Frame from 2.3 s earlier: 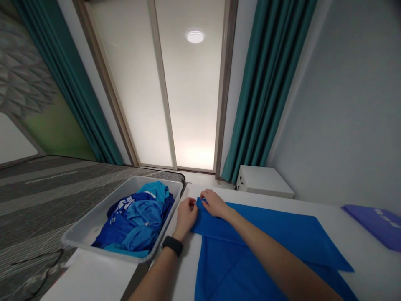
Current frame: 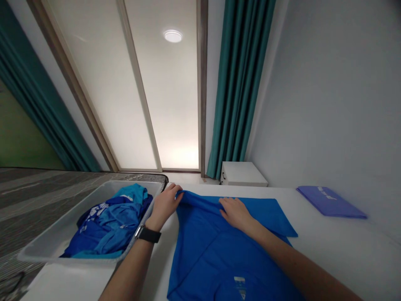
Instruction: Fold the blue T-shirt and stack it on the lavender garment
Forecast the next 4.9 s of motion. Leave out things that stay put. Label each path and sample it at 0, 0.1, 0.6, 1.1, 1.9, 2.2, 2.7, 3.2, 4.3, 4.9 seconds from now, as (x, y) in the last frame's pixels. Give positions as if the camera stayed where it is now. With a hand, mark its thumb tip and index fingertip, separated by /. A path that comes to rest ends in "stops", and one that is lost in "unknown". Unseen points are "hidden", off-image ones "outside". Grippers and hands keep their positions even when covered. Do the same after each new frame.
left hand: (181, 194)/(181, 193) (182, 193)/(182, 192) (183, 185)/(183, 185) (171, 218)/(176, 216) (197, 212)/(193, 199) (196, 212)/(193, 200) (196, 212)/(194, 199) (223, 224)/(223, 223) (248, 228)/(248, 228) (268, 219)/(266, 211)
right hand: (222, 210)/(220, 207) (229, 216)/(226, 212) (236, 209)/(233, 204) (243, 226)/(232, 216) (246, 227)/(231, 217) (252, 228)/(236, 214) (260, 225)/(248, 211) (263, 228)/(251, 214) (268, 228)/(253, 216) (290, 216)/(284, 218)

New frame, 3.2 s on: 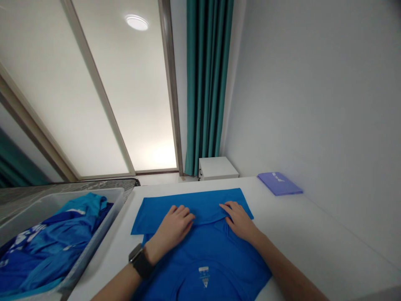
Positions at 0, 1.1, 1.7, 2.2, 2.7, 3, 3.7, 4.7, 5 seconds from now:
blue marathon T-shirt: (199, 238) (197, 238) (194, 234) (193, 233) (194, 234) (194, 233) (194, 232) stops
left hand: (191, 220)/(192, 220) (214, 220)/(214, 219) (232, 207)/(232, 201) (231, 209)/(231, 202) (235, 212)/(236, 204) (238, 220)/(238, 213) (238, 220)/(238, 213) (235, 192)/(233, 195) (236, 189)/(234, 192)
right hand: (229, 216)/(219, 206) (232, 216)/(220, 208) (251, 202)/(248, 204) (242, 198)/(241, 197) (248, 202)/(246, 199) (253, 211)/(254, 216) (249, 206)/(249, 206) (254, 201)/(248, 200) (252, 196)/(247, 195)

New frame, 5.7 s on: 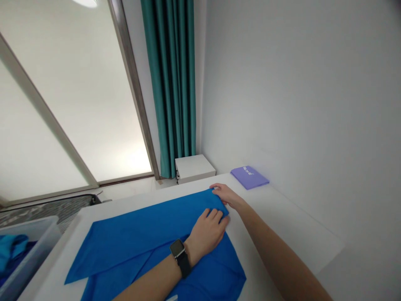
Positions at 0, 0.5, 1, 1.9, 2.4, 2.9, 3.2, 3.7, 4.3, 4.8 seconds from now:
blue marathon T-shirt: (164, 250) (166, 248) (167, 248) (165, 248) (164, 249) (164, 248) (164, 248) (168, 254) (174, 254) (173, 253)
left hand: (225, 228)/(227, 220) (225, 238)/(226, 234) (225, 238)/(226, 234) (222, 235)/(226, 228) (222, 234)/(226, 222) (222, 232)/(221, 213) (220, 230)/(220, 213) (158, 212)/(162, 209) (83, 235)/(94, 234) (96, 230)/(98, 231)
right hand: (213, 193)/(209, 188) (213, 190)/(209, 187) (213, 188)/(210, 186) (213, 187)/(214, 190) (220, 195)/(220, 198) (223, 205)/(225, 209) (224, 204)/(225, 207) (210, 209)/(204, 204) (137, 261)/(130, 252) (136, 261)/(128, 256)

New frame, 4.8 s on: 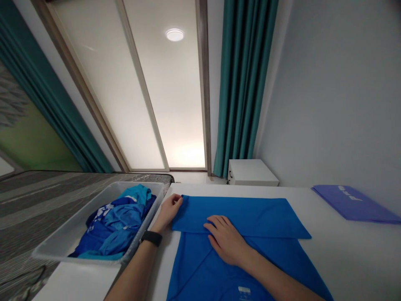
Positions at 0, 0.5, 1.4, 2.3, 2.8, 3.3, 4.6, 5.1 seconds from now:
left hand: (182, 199)/(182, 200) (181, 197)/(180, 193) (192, 203)/(192, 192) (217, 213)/(216, 199) (239, 211)/(235, 199) (230, 207)/(227, 196) unknown
right hand: (210, 235)/(203, 228) (211, 235)/(203, 229) (222, 215)/(217, 205) (254, 213)/(256, 200) (254, 212)/(256, 200) (254, 212)/(256, 200) (266, 207)/(269, 196) (267, 208)/(270, 197)

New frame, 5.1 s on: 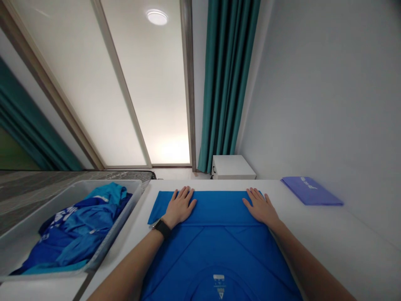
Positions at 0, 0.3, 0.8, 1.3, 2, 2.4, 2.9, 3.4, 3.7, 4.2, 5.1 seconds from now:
blue marathon T-shirt: (215, 237) (217, 238) (215, 236) (215, 237) (215, 236) (215, 236) (213, 231) (213, 234) (213, 237) (214, 248) (213, 252)
left hand: (195, 200)/(194, 190) (176, 201)/(174, 192) (171, 198)/(173, 190) (166, 190)/(170, 188) (161, 193)/(165, 192) (161, 196)/(160, 197) (163, 186)/(163, 186) (157, 184)/(156, 185) (151, 191)/(151, 193) (134, 248)/(139, 239) (141, 252)/(134, 255)
right hand: (244, 200)/(247, 190) (245, 200)/(248, 190) (246, 199)/(247, 190) (247, 195)/(246, 189) (257, 191)/(254, 190) (257, 196)/(262, 199) (257, 188)/(258, 191) (267, 189)/(266, 192) (276, 196)/(277, 201) (301, 252)/(292, 245) (294, 252)/(289, 243)

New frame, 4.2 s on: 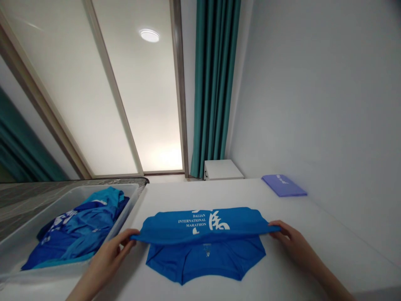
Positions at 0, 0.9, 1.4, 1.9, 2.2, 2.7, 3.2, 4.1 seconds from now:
blue marathon T-shirt: (206, 236) (205, 239) (204, 240) (205, 241) (205, 241) (205, 240) (204, 235) (204, 221)
left hand: (136, 241)/(139, 235) (142, 243)/(135, 248) (135, 246)/(130, 245) (143, 250)/(146, 234) (174, 246)/(178, 224) (178, 244)/(179, 224) (179, 240)/(180, 221) (179, 224)/(181, 209)
right hand: (274, 232)/(268, 228) (269, 232)/(266, 227) (273, 238)/(269, 232) (263, 234)/(260, 224) (231, 236)/(227, 221) (222, 239)/(216, 221) (221, 235)/(216, 218) (224, 217)/(219, 209)

